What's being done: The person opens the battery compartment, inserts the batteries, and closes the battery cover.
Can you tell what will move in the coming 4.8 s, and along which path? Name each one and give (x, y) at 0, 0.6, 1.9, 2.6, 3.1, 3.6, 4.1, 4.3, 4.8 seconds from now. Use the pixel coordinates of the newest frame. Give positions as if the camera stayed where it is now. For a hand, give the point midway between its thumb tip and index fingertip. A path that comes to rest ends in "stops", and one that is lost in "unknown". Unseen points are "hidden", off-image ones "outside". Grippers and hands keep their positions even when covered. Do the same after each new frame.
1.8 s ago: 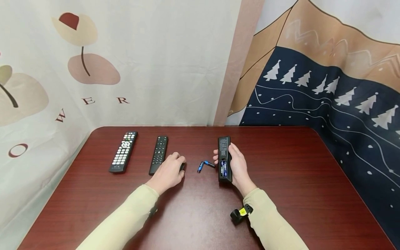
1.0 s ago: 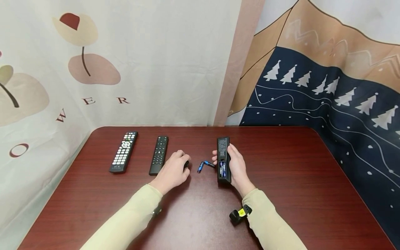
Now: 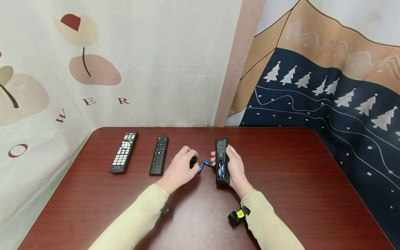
small black battery cover: (193, 162) (199, 160) (211, 162) (216, 163) (218, 165) (220, 166) (221, 168) stops
left hand: (192, 161) (198, 159) (210, 159) (215, 161) (216, 163) (217, 164) (217, 166) stops

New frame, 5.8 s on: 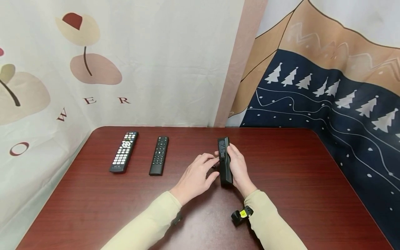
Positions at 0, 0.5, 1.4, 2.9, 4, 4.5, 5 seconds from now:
black remote with dark buttons: (225, 162) (228, 161) (235, 161) (241, 163) (249, 163) (252, 164) (254, 165)
left hand: (213, 167) (203, 164) (179, 159) (145, 152) (127, 148) (124, 147) (122, 149)
right hand: (220, 144) (223, 144) (226, 146) (233, 149) (240, 150) (244, 151) (247, 152)

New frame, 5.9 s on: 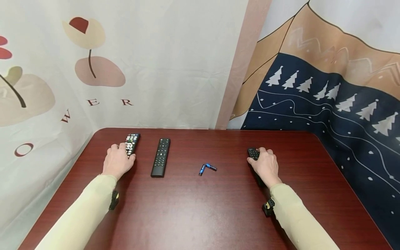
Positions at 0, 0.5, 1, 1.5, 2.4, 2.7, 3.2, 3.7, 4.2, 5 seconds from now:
black remote with white buttons: (130, 147) (130, 148) (131, 148) (132, 146) (140, 144) (144, 143) (151, 143) (161, 143) (170, 144) (179, 145)
left hand: (122, 150) (121, 151) (122, 149) (123, 149) (132, 146) (136, 145) (142, 144) (153, 144) (162, 145) (171, 145)
right hand: (249, 154) (251, 154) (250, 153) (248, 151) (240, 152) (237, 152) (232, 152) (226, 152) (222, 151) (216, 152)

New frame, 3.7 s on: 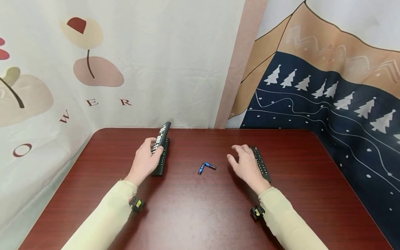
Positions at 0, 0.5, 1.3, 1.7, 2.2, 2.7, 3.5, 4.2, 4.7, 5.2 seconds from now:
black remote with white buttons: (159, 142) (168, 143) (178, 144) (181, 146) (185, 148) (189, 148) (192, 148) (192, 149) (196, 149) (198, 149)
dark gray battery cover: hidden hidden hidden hidden (186, 161) (191, 161) (193, 160) (194, 159) (196, 158) (198, 157)
left hand: (153, 143) (161, 144) (170, 144) (173, 144) (177, 145) (181, 145) (184, 146) (184, 146) (188, 147) (191, 148)
right hand: (225, 151) (221, 150) (215, 151) (211, 151) (206, 153) (198, 155) (189, 156) (187, 156) (189, 156) (191, 155)

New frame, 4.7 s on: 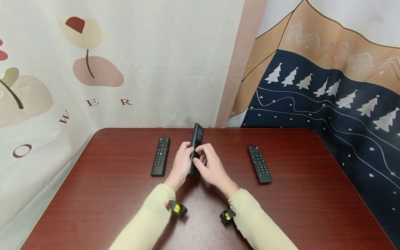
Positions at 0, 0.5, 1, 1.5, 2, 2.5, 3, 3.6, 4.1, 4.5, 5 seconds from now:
dark gray battery cover: (197, 158) (198, 157) (198, 157) (200, 159) (201, 162) (207, 163) (214, 162) (222, 164) (228, 167) (230, 168) hidden
right hand: (190, 156) (191, 155) (191, 155) (193, 155) (196, 154) (203, 152) (209, 152) (216, 155) (221, 159) (224, 161) (226, 162)

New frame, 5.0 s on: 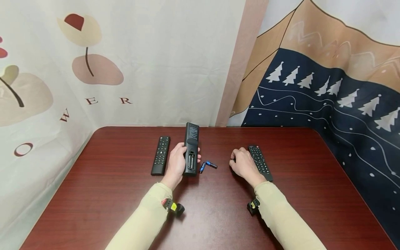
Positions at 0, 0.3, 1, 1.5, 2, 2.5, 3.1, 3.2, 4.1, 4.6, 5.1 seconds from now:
blue and black battery: (211, 165) (211, 165) (211, 165) (211, 165) (210, 164) (212, 163) (211, 160) (210, 159) (204, 157) (201, 157) (199, 158)
right hand: (226, 161) (224, 161) (212, 162) (205, 164) (204, 164) (205, 162) (204, 159) (204, 159) (197, 156) (195, 156) (192, 156)

